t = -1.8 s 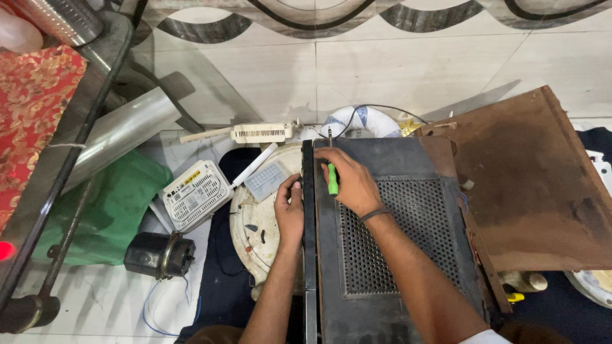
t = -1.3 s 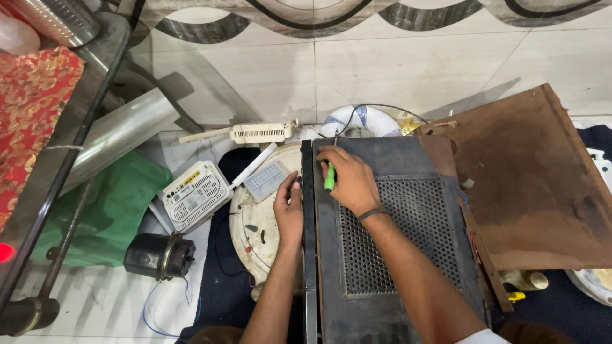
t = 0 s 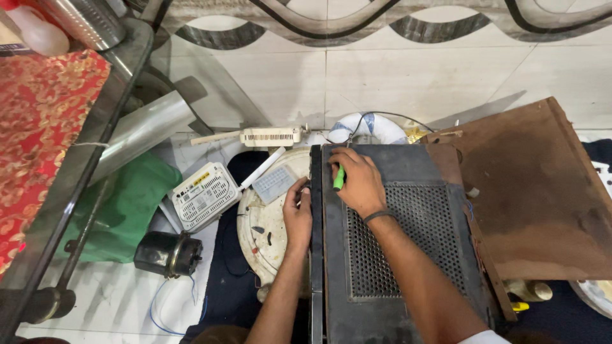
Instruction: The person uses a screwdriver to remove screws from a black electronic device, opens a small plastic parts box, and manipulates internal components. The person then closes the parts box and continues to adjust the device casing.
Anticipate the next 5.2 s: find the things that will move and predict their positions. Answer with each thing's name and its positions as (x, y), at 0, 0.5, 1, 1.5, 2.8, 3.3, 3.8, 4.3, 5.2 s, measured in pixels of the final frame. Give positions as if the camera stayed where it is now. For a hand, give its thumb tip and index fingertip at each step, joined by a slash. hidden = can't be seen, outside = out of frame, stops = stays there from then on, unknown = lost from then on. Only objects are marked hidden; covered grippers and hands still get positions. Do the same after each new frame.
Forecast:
green-handled screwdriver: (340, 175) (338, 172) (338, 173) (339, 173) (339, 171) (397, 158) (397, 159) (396, 160) (330, 191)
left hand: (307, 190)/(306, 179) (306, 191)/(307, 180) (307, 192)/(307, 179) (307, 193)/(308, 180) (326, 186)/(318, 163) (368, 173)/(366, 146) (367, 170)/(367, 146) (367, 169)/(360, 147) (309, 216)/(310, 195)
right hand: (334, 169)/(331, 160) (334, 167)/(334, 157) (335, 167)/(335, 157) (336, 167)/(335, 158) (335, 172)/(337, 153) (385, 158)/(392, 142) (385, 156)/(393, 143) (388, 157)/(395, 145) (320, 191)/(318, 179)

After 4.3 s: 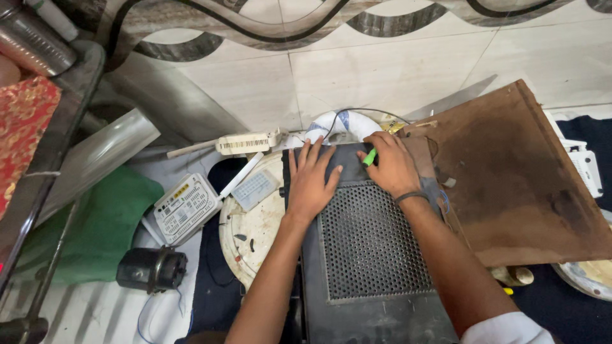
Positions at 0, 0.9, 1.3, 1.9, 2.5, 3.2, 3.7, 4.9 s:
green-handled screwdriver: (370, 157) (305, 193) (306, 191) (307, 191) (305, 191) (305, 195) (306, 198) (309, 202)
left hand: (340, 168)/(332, 146) (290, 218)/(289, 198) (289, 200)/(284, 180) (287, 199)/(283, 179) (291, 200)/(282, 178) (289, 209)/(280, 187) (291, 224)/(283, 201) (290, 226)/(282, 203)
right hand: (361, 154)/(367, 141) (295, 194)/(291, 182) (297, 190)/(294, 179) (299, 190)/(297, 181) (299, 190)/(296, 181) (302, 193)/(297, 186) (306, 198)/(296, 186) (307, 200)/(300, 190)

